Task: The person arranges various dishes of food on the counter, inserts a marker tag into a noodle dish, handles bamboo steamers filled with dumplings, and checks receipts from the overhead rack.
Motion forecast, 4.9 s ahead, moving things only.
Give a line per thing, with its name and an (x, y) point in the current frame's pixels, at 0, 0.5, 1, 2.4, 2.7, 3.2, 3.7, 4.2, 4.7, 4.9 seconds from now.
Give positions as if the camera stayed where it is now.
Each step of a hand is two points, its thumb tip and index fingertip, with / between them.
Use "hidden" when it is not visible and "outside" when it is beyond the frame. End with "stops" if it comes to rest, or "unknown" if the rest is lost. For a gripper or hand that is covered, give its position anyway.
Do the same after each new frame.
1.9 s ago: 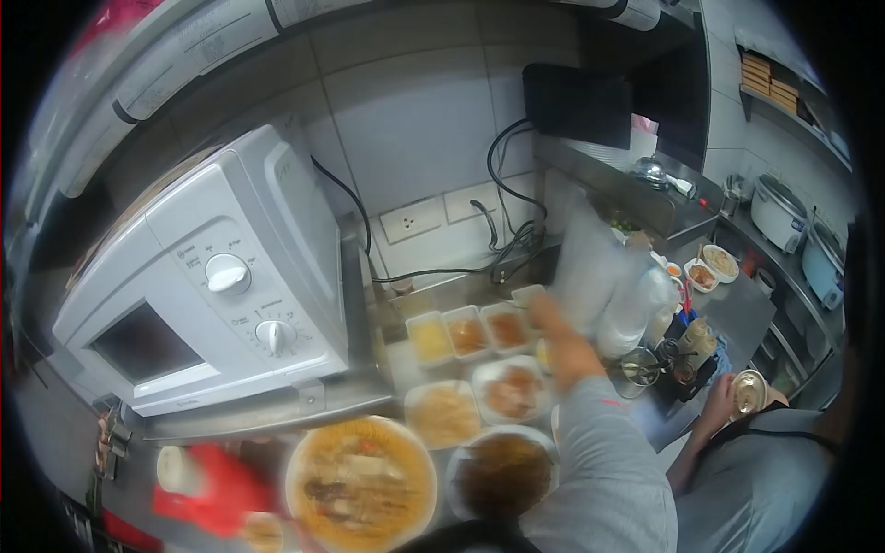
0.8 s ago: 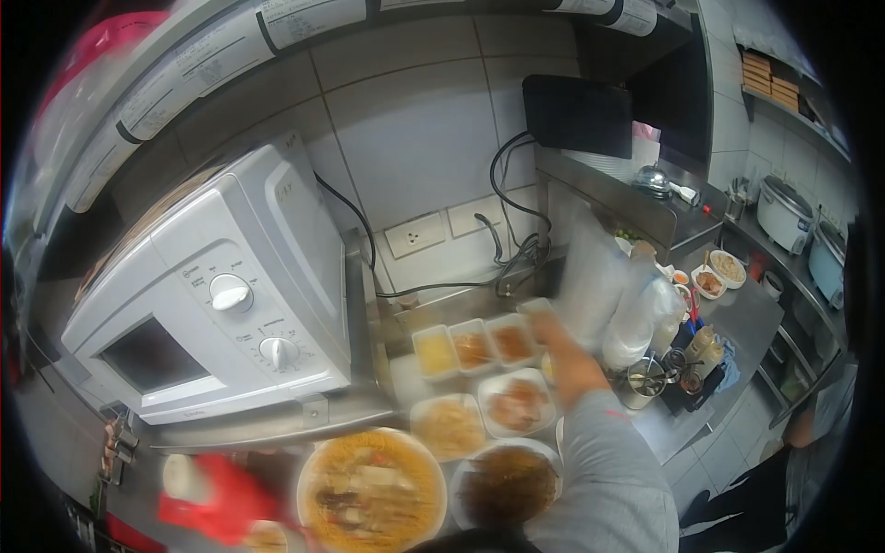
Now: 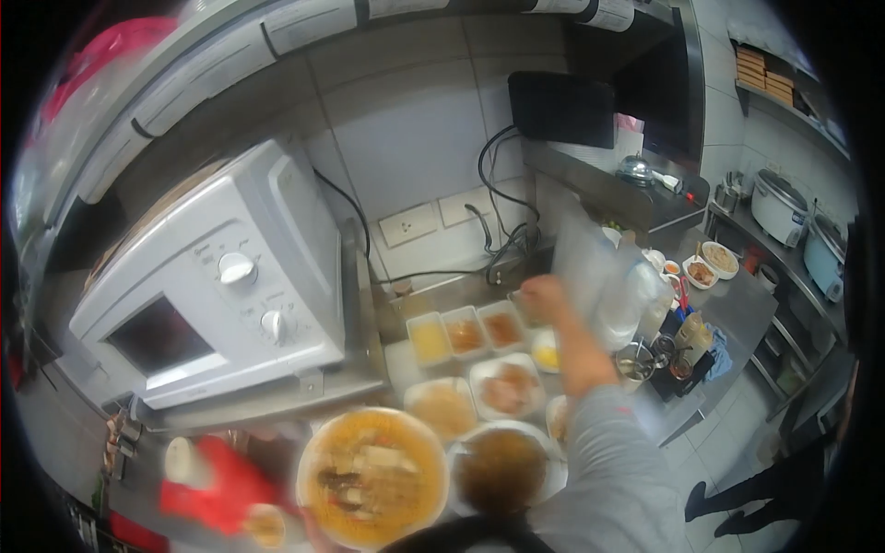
white plate of crispy noodles: (372, 478) (435, 502) (519, 541) (777, 365) (764, 334) (743, 312) stops
square white dish of sliced meat: (700, 272) (700, 272) (700, 272) (700, 272) (700, 272) (700, 272) (700, 269) (673, 240) stops
oval white bowl of fried rice: (719, 259) (719, 259) (719, 259) (719, 259) (719, 259) (719, 259) (718, 258) (693, 234) stops
left hand: (302, 505)/(325, 488) (336, 519)/(370, 502) (427, 551)/(469, 536) (745, 371)/(746, 371) (744, 339)/(748, 344) (715, 294)/(706, 296) (701, 279)/(687, 275) (672, 249)/(659, 245) (623, 219)/(618, 219) (603, 240)/(599, 243)
right hand: (525, 288)/(524, 285) (447, 475)/(445, 467) outside (809, 375)/(796, 367) (793, 338)/(780, 334) (769, 293)/(759, 301) (737, 259)/(732, 261) (710, 236)/(705, 237) (734, 226)/(731, 223) (751, 248)/(748, 246)

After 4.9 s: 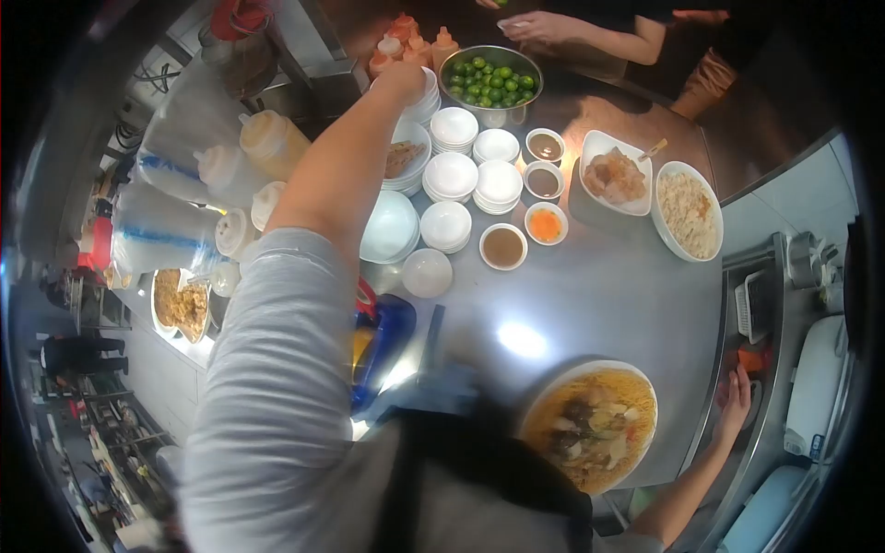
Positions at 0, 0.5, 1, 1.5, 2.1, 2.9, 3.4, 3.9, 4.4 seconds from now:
white plate of crispy noodles: (590, 424) (590, 424) (590, 424) (590, 424) (590, 424) (586, 410) (597, 379) stops
wooden clothespin tag marked 2: hidden hidden (598, 291) (561, 445) (684, 390) (653, 435) (706, 348) (665, 432) (676, 387)
left hand: (415, 86)/(413, 89) (380, 147)/(382, 140) (587, 318)/(611, 295) (559, 462)/(567, 436) (593, 366)/(610, 345) (568, 356)/(573, 352) (532, 367)/(535, 357) (534, 377)/(535, 368) (518, 376)/(526, 357)
right hand: (736, 380)/(741, 367) (712, 438)/(717, 428) (646, 446)/(660, 421) (586, 457)/(586, 445) (700, 382)/(706, 374) (654, 444)/(642, 427) (717, 370)/(710, 360) (678, 441)/(680, 436) (692, 388)/(698, 386)

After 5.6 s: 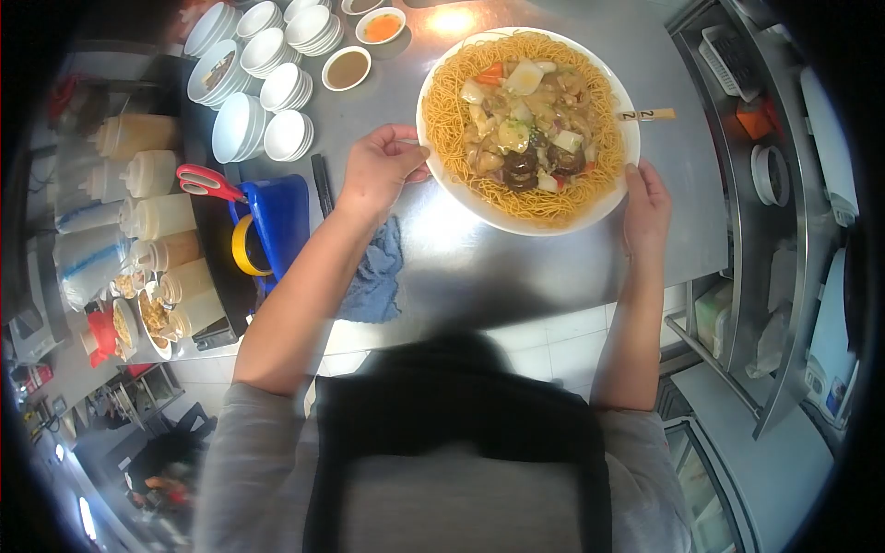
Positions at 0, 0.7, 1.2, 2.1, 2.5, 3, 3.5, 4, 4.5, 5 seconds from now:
white plate of crispy noodles: (528, 131) (523, 132) (513, 135) (498, 171) (487, 183) (487, 179) (503, 160) (517, 149) (526, 152) (531, 158)
wooden clothespin tag marked 2: (647, 115) (624, 70) (611, 65) (624, 142) (618, 190) (617, 189) (620, 108) (594, 86) hidden hidden
left hand: (430, 150)/(425, 139) (464, 173)/(454, 155) (466, 178)/(456, 161) (410, 196)/(411, 168) (403, 231)/(381, 167) (401, 229)/(379, 166) (411, 226)/(401, 183) (441, 230)/(452, 214) (456, 233)/(467, 223) (434, 222)/(435, 215)
right hand: (630, 165)/(624, 154) (514, 205)/(521, 189) (512, 206)/(513, 192) (494, 270)/(503, 250) (577, 256)/(581, 223) (575, 254)/(584, 221) (622, 217)/(622, 193) (583, 241)/(610, 221) stops

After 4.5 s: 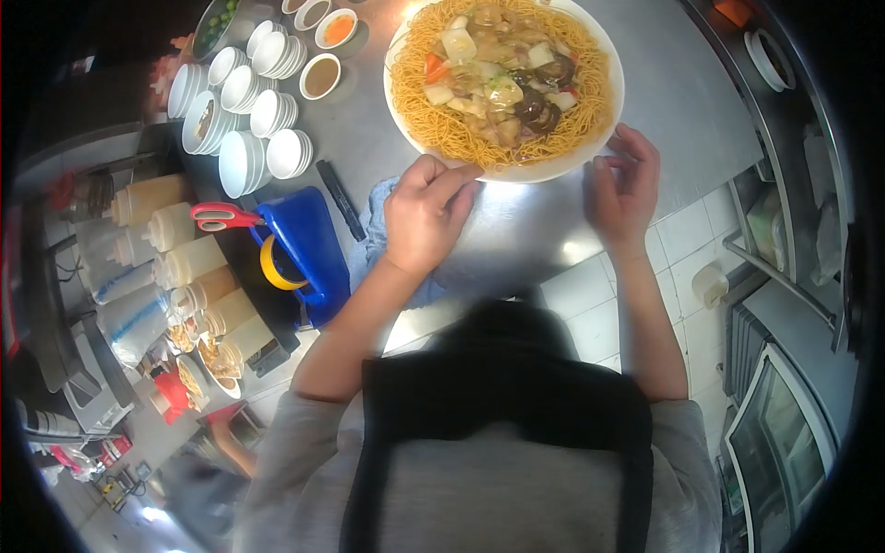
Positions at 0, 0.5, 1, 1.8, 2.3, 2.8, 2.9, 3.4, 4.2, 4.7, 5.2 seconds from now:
white plate of crispy noodles: (503, 80) (506, 81) (506, 89) (508, 86) (506, 74) (502, 76) (502, 75) (498, 76) (498, 78) (490, 65) (490, 64)
left hand: (469, 187)/(476, 174) (443, 183)/(440, 174) (462, 172)/(394, 124) (459, 160)/(400, 74) (454, 156)/(350, 90) (470, 193)/(433, 175) (494, 191)/(451, 173) (497, 183)/(444, 167) (438, 168)/(440, 169) (458, 163)/(462, 174) (458, 156)/(475, 176)
right hand: (601, 160)/(621, 129) (604, 162)/(623, 132) (605, 157)/(616, 129) (601, 174)/(625, 139) (608, 155)/(594, 138) (594, 157)/(576, 176) (593, 160)/(578, 181) (585, 160)/(582, 196) (587, 162)/(575, 193) (565, 154)/(556, 187) (549, 149)/(547, 187)

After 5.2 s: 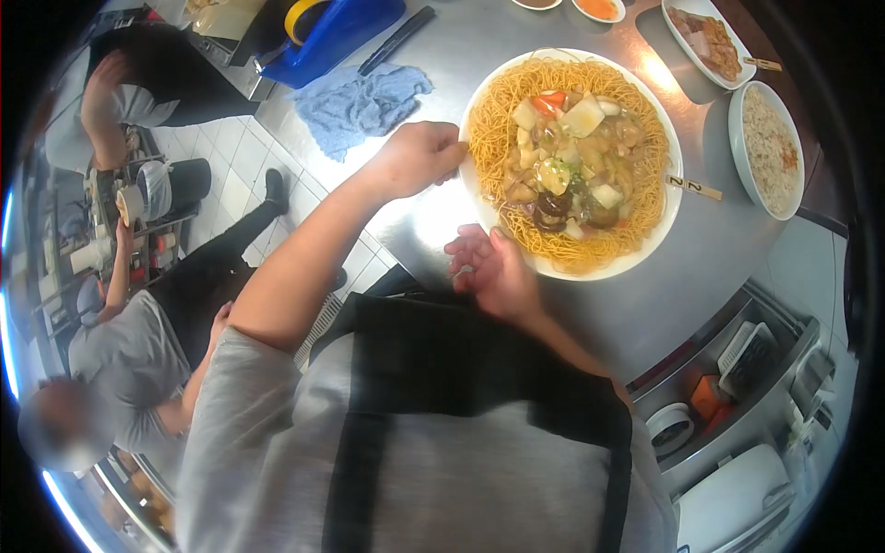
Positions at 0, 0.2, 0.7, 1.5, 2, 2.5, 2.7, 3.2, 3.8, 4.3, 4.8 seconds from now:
white plate of crispy noodles: (571, 165) (569, 164) (568, 165) (570, 153) (571, 154) (569, 154) (580, 151) (590, 149) (590, 149) (618, 136) (612, 135)
wooden clothespin tag marked 2: (696, 188) (692, 186) (692, 186) (693, 160) (695, 163) (692, 172) (687, 149) (685, 144) (683, 137) (704, 148) (710, 152)
left hand: (464, 149)/(451, 167) (460, 149)/(449, 166) (460, 151)/(450, 169) (461, 150)/(463, 174) (417, 261)/(430, 246) (326, 278)/(338, 257) (288, 278)/(293, 254) (254, 261)/(259, 251) (216, 273)/(223, 269) (259, 284)/(272, 266) (301, 318)/(308, 292)
right hand: (495, 229)/(461, 234) (495, 228)/(461, 229) (490, 230)/(458, 231) (506, 225)/(473, 225) (501, 301)/(484, 295) (507, 243)/(499, 209) (539, 261)/(541, 229) (518, 243)/(508, 221) (623, 281)/(613, 243) (708, 228)/(687, 191) (678, 225)/(673, 205)

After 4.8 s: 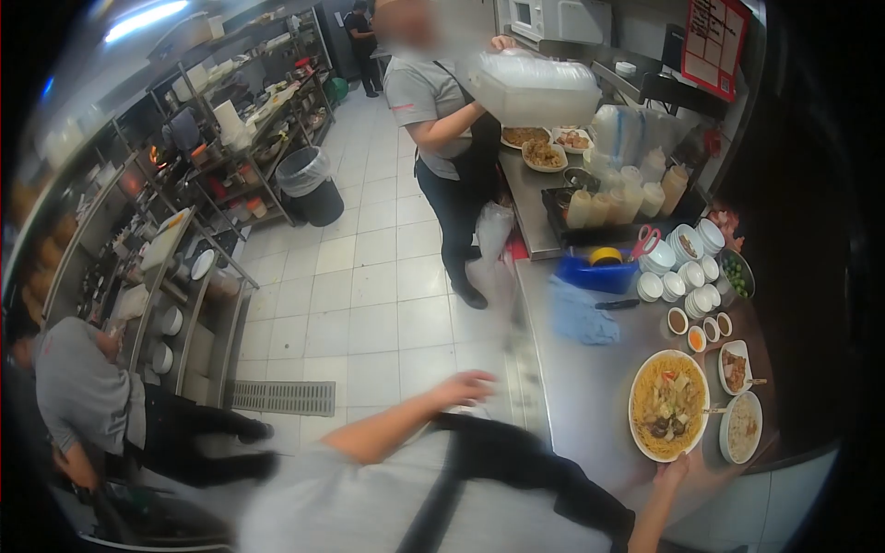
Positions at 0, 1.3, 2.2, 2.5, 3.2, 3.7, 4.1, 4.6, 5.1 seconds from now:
white plate of crispy noodles: (668, 405) (648, 397) stops
wooden clothespin tag marked 2: (715, 411) (678, 444) (668, 449) stops
left hand: (489, 390)/(492, 382) (605, 351)/(629, 349) (621, 343)/(616, 347) (619, 350)/(613, 350) (621, 351)/(621, 350) (607, 365)/(606, 365) (519, 406)/(519, 405) (460, 402)/(455, 403) (435, 392)/(436, 398)
right hand: (685, 451)/(683, 444) (618, 444)/(615, 442) (615, 446)/(614, 442) (620, 444)/(618, 440) (617, 445)/(613, 442) (618, 446)/(614, 443) (619, 447)/(611, 446) (612, 447)/(607, 447) (607, 447)/(604, 446)

